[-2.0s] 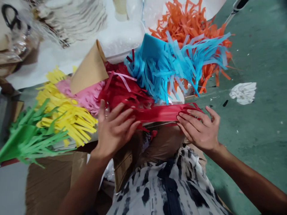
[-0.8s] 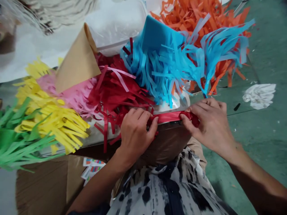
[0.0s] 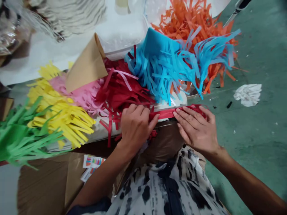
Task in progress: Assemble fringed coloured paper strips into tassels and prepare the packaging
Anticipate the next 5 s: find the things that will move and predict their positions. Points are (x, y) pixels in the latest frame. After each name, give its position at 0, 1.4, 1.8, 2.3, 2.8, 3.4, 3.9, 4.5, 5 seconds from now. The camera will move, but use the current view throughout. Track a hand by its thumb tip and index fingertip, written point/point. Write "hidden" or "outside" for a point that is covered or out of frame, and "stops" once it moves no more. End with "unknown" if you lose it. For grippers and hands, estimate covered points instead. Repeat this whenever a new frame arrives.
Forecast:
red fringed paper strip: (165, 113) (170, 117) (169, 117) (170, 118) (175, 118) (171, 116) (171, 116) (169, 124) (167, 150)
left hand: (156, 114)/(147, 117) (158, 118)/(155, 119) (157, 115)/(151, 118) (153, 123)/(160, 120) (168, 121)/(171, 120) (161, 116)/(159, 116) (155, 113)/(156, 110) (163, 129)/(168, 127) (184, 146)/(178, 145)
right hand: (180, 124)/(170, 114) (185, 117)/(185, 117) (182, 115)/(187, 117) (186, 124)/(180, 118) (185, 124)/(183, 118) (180, 116)/(183, 116) (188, 115)/(191, 114) (177, 126)/(171, 125) (193, 128)/(188, 131)

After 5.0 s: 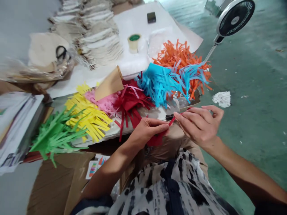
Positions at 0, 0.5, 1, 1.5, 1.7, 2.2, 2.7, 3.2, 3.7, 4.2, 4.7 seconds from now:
red fringed paper strip: (162, 131) (164, 125) (152, 121) (136, 128) (135, 128) (135, 124) (149, 123) (151, 126) (156, 125) (163, 122) (198, 30)
left hand: (172, 125)/(170, 130) (168, 112)/(166, 114) (159, 109)/(156, 111) (131, 122)/(131, 123) (128, 123)/(127, 120) (126, 115)/(127, 114) (150, 120)/(151, 118) (154, 122)/(151, 117) (160, 122)/(160, 122) (160, 120)/(161, 125) (147, 78)/(146, 64)
right hand: (179, 118)/(174, 117) (165, 104)/(167, 111) (153, 101)/(157, 108) (130, 66)/(134, 67) (135, 72)/(137, 68) (125, 86)/(123, 82) (151, 119)/(152, 114) (156, 122)/(153, 118) (159, 119)/(161, 121) (166, 106)/(165, 113) (197, 41)/(188, 27)

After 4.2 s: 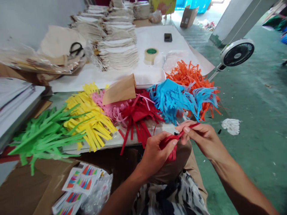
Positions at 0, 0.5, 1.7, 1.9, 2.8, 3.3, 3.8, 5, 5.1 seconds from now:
red fringed paper strip: (174, 141) (222, 62) (188, 93) stops
left hand: (175, 141)/(174, 146) (167, 94)/(169, 81) (178, 107)/(183, 97) (192, 114)/(196, 106) (182, 110)/(186, 101) (125, 136)/(126, 136) (121, 130)/(124, 130) (129, 123)/(130, 126) (128, 120)/(130, 121)
right hand: (186, 128)/(183, 135) (228, 74)/(223, 61) (194, 120)/(184, 119) (193, 125)/(185, 121) (192, 112)/(191, 105) (147, 129)/(145, 128) (157, 121)/(155, 121) (141, 115)/(141, 116) (141, 114)/(141, 115)

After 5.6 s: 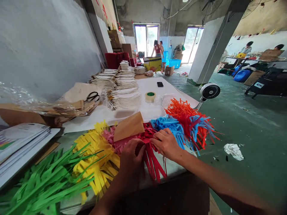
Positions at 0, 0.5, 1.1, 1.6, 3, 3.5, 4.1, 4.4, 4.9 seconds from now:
red fringed paper strip: (150, 149) (149, 149) (154, 140) (213, 144) (191, 167) (189, 161) (192, 160) (189, 161) (188, 162)
left hand: (145, 145)/(144, 144) (144, 147)/(146, 145) (144, 148)/(147, 145) (179, 161)/(178, 149) (171, 169)/(162, 162) (193, 179)/(193, 165) (188, 171)/(189, 173) (182, 168)/(182, 168) (181, 165)/(179, 166)
right hand: (153, 142)/(151, 142) (152, 143)/(150, 145) (163, 122)/(164, 122) (231, 150)/(238, 151) (202, 160)/(211, 163) (196, 160)/(193, 148) (202, 167)/(199, 167) (199, 162)/(199, 166) (196, 161)/(198, 166)

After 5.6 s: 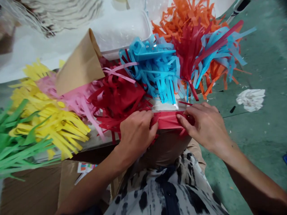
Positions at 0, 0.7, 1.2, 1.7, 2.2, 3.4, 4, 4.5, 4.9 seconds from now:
red fringed paper strip: (168, 120) (179, 121) (163, 122) (171, 121) (172, 118) (167, 117) (167, 119) (173, 118) (173, 116)
left hand: (154, 120)/(151, 123) (166, 130)/(177, 126) (131, 124)/(139, 127) (167, 142)/(170, 126) (166, 122)/(165, 123) (155, 115)/(149, 118) (145, 127)/(155, 126) (166, 122)/(170, 121) (168, 120)/(166, 119)
right hand: (180, 116)/(186, 120) (208, 136)/(199, 122) (187, 138)/(174, 128) (184, 131)/(180, 123) (182, 124)/(181, 120) (180, 117)/(186, 120) (190, 127)/(181, 125) (183, 125)/(180, 120) (181, 120)/(180, 118)

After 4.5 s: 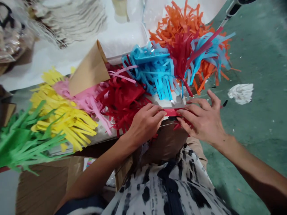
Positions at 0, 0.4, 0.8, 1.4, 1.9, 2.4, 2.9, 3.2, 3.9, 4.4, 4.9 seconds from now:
red fringed paper strip: (170, 112) (170, 111) (168, 112) (167, 112) (162, 111) (166, 111) (170, 111) (169, 110) (168, 110) (173, 118) (179, 126)
left hand: (164, 116)/(168, 115) (165, 113)/(165, 113) (158, 113)/(155, 114) (155, 111)/(152, 113) (148, 109)/(149, 101) (156, 116)/(157, 111) (164, 114)/(166, 113) (161, 110)/(159, 113) (158, 108)/(159, 106) (166, 129)/(171, 122) (176, 134)/(178, 125)
right hand: (179, 118)/(177, 114) (178, 114)/(177, 112) (180, 114)/(181, 114) (177, 112)/(181, 111) (183, 117)/(178, 113) (182, 117)/(177, 114) (176, 114)/(175, 111) (177, 111)/(181, 111) (179, 112)/(178, 106) (177, 122)/(168, 119) (187, 126)/(179, 128)

